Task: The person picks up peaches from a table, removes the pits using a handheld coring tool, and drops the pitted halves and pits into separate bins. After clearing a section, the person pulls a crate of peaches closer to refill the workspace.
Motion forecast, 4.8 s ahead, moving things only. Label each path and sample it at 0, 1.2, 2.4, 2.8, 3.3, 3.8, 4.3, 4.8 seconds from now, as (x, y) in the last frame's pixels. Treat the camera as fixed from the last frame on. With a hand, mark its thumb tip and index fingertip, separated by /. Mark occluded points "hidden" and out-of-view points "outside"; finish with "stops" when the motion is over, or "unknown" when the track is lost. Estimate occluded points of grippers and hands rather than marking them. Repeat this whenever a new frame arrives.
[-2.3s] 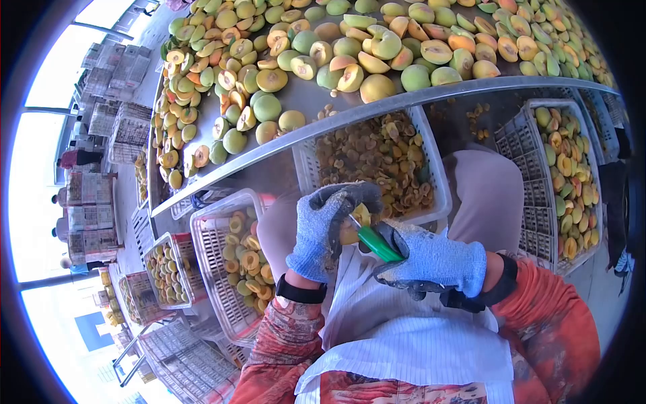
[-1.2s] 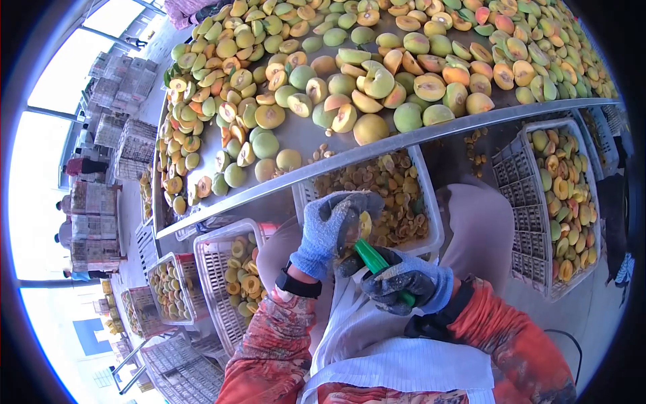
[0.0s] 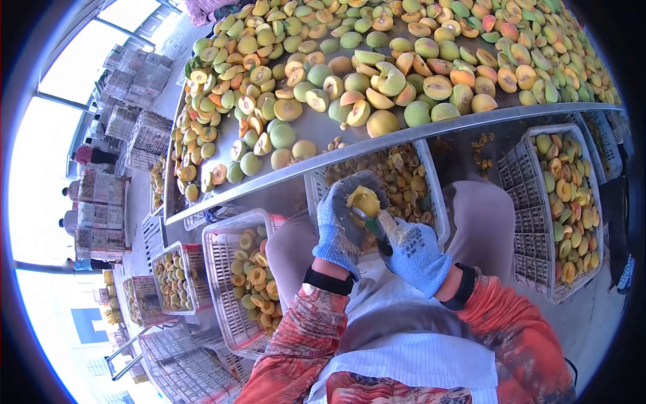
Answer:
green-handled coring tool: (374, 226) (409, 194) (397, 267) (376, 232) (394, 243) (388, 203) (384, 201) (370, 239)
yellow peach half: (304, 151) (281, 141) (372, 217) (358, 212) (371, 210) hidden hidden hidden
pale yellow peach half: (282, 159) (282, 159) (282, 159) (282, 159) (282, 159) (282, 159) (274, 162) (348, 231)
left hand: (349, 181)/(367, 176) (263, 131)/(287, 119) (364, 196)/(373, 187) (338, 191)/(348, 186) (363, 177)/(382, 186) (244, 181)/(240, 178) (254, 150)/(275, 137) (347, 207)/(362, 205)
right hand: (380, 246)/(379, 218) (407, 210)/(410, 184) (395, 247)/(379, 273) (380, 244)/(383, 225) (396, 221)/(377, 252) (389, 212)/(397, 210) (383, 217)/(385, 210) (386, 259)/(378, 221)

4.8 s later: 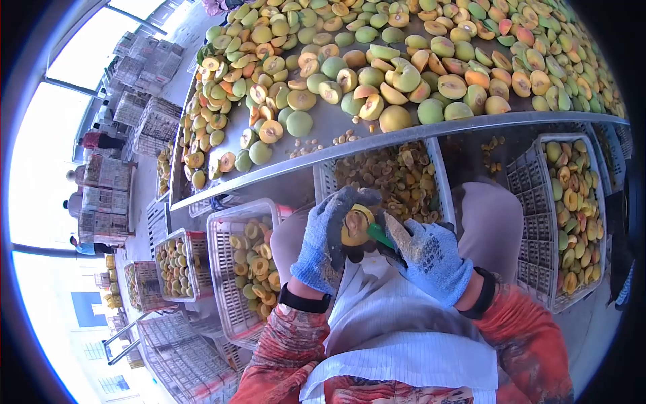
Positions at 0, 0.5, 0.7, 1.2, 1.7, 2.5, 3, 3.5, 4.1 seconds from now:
green-handled coring tool: (378, 234) (380, 249) (384, 232) (384, 235) (381, 241) (380, 242) (384, 243) (382, 235) (389, 242)
pale yellow peach half: (356, 225) (364, 230) (368, 217) (365, 217) (365, 212) (364, 221) (362, 223) (370, 206) (379, 219)
left hand: (358, 200)/(373, 199) (358, 203)/(363, 194) (356, 189)/(365, 175) (356, 189)/(370, 185) (346, 194)/(352, 182) (353, 188)/(368, 189) (363, 192)/(374, 190) (355, 174)/(367, 174) (380, 194)/(390, 195)
right hand: (393, 256)/(387, 216) (374, 272)/(380, 242) (374, 259)/(378, 242) (381, 270)/(374, 248) (378, 264)/(386, 227) (380, 267)/(382, 234) (381, 270)/(378, 257) (381, 263)/(380, 245) (386, 272)/(386, 254)

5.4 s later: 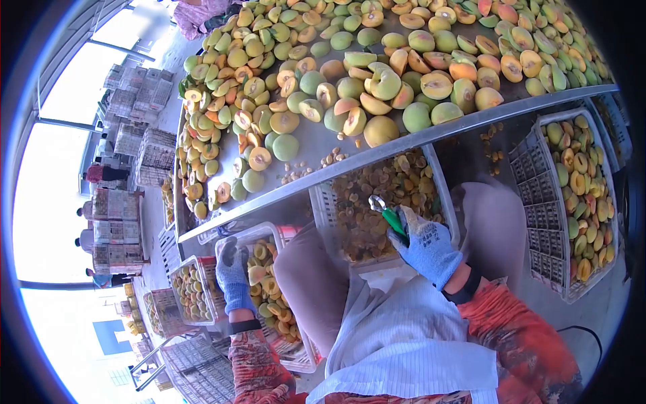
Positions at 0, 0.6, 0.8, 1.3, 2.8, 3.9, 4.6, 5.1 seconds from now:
green-handled coring tool: (392, 219) (396, 219) (396, 222) (373, 204) (383, 265) (380, 272) (380, 244) (392, 225)
yellow-orange peach half: (354, 121) (355, 116) (356, 116) (337, 183) (365, 238) (358, 234) (361, 213) (357, 195)
left hand: (239, 245)/(236, 237) (361, 122)/(342, 117) (361, 123)/(345, 109) (322, 167)/(334, 158) (351, 209)/(355, 197) (347, 201)/(372, 201) (352, 182)/(376, 190) (344, 166)/(368, 170)
right hand: (393, 232)/(404, 210) (397, 235)/(406, 218) (394, 236)/(404, 222) (381, 227)/(383, 188) (376, 300)/(379, 272) (373, 301)/(365, 272) (368, 272)/(361, 244) (379, 256)/(371, 227)

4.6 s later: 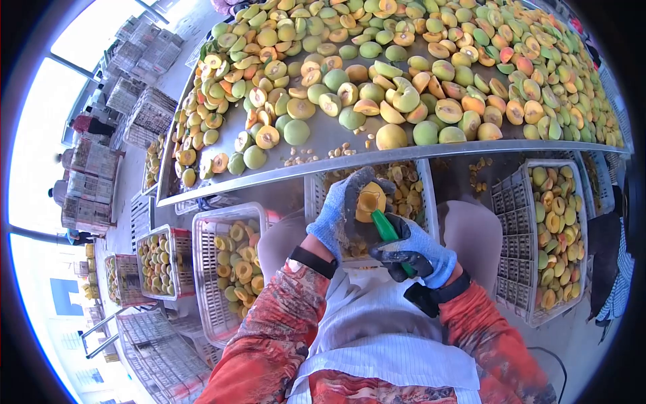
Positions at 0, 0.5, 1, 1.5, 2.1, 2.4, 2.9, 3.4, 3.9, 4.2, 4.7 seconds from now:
green-handled coring tool: (387, 230) (403, 214) (400, 205) (393, 248) (367, 255) (384, 245) (398, 234) (397, 218) (367, 254) (367, 261) (375, 267)
yellow-orange peach half: (369, 202) (368, 186) (375, 210) (356, 226) (359, 227) (247, 236) hidden hidden hidden hidden hidden
pink-blushed peach half: (366, 107) (366, 107) (366, 107) (366, 107) (366, 107) (366, 107) (366, 107) (325, 143) (347, 239) (351, 246) (363, 243)
left hand: (366, 173)/(383, 186) (362, 157)/(380, 167) (355, 190)/(375, 190) (343, 205)/(367, 194) (338, 205)/(363, 199) (232, 221)/(240, 217) (330, 126)/(320, 108) (319, 138)/(328, 127) (329, 218)/(352, 211) (331, 225)/(354, 220) (357, 226)/(365, 224)
right hand: (375, 253)/(367, 229) (389, 239)/(383, 213) (392, 222)/(391, 204) (392, 261)/(398, 244) (361, 272)/(366, 249) (374, 258)/(382, 235) (389, 244)/(397, 227) (393, 232)/(400, 208) (364, 271)/(377, 243) (367, 282)/(377, 255) (376, 277)/(373, 277)

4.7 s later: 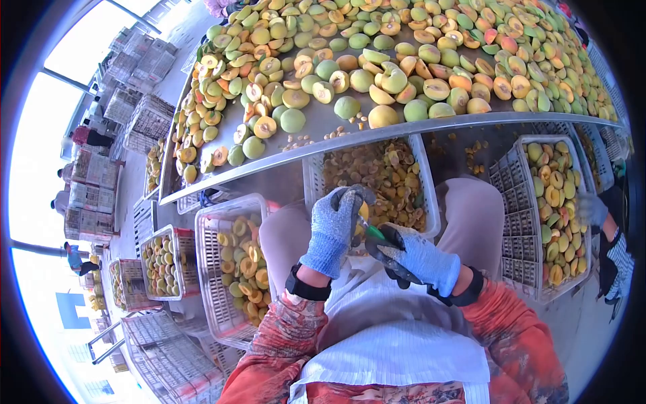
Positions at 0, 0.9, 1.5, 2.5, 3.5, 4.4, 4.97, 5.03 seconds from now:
green-handled coring tool: (374, 233) (389, 191) (392, 178) (377, 230) (379, 240) (387, 170) (373, 191) (358, 200)
green peach half: (347, 107) (347, 107) (334, 135) (360, 220) (358, 212) (334, 148) (345, 171) (339, 172)
left hand: (354, 195)/(361, 194) (258, 164)/(250, 146) (300, 120)/(333, 119) (352, 199)/(363, 188) (351, 184)/(363, 180) (331, 133)/(332, 128) (326, 149)/(343, 145) (314, 151)/(329, 148)
right hand: (376, 242)/(373, 246) (389, 201)/(386, 203) (389, 190)/(393, 175) (381, 254)/(387, 216) (376, 266)/(371, 254) (390, 185)/(393, 157) (372, 215)/(365, 182) (367, 219)/(365, 187)

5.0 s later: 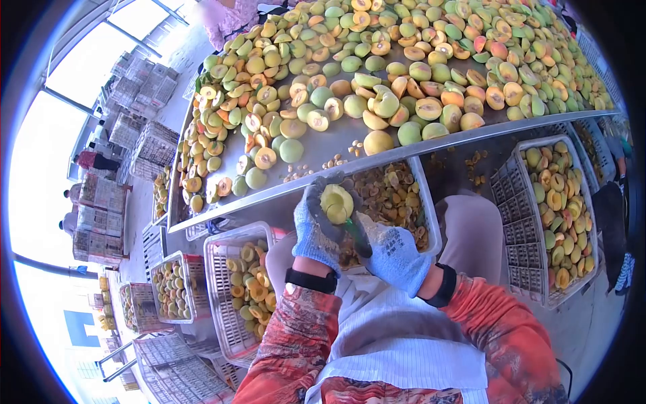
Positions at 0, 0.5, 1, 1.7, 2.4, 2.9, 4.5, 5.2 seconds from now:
green-handled coring tool: (354, 230) (400, 216) (398, 220) (364, 254) (371, 244) (370, 244) (385, 207) (387, 210)
large golden peach half: (378, 143) (378, 143) (323, 150) (346, 242) (349, 235) (355, 236) (336, 202) hidden
left hand: (311, 184)/(325, 179) (345, 153)/(329, 144) (328, 148)/(330, 137) (333, 222)/(341, 210) (344, 223)/(341, 213) (343, 219)/(342, 209) (316, 182)/(333, 179) (304, 151)/(291, 137)
right hand: (363, 247)/(360, 217) (396, 230)/(401, 209) (394, 233)/(399, 214) (362, 275)/(372, 248) (367, 258)/(373, 256) (367, 263)/(371, 256) (382, 230)/(373, 224) (386, 223)/(393, 211)

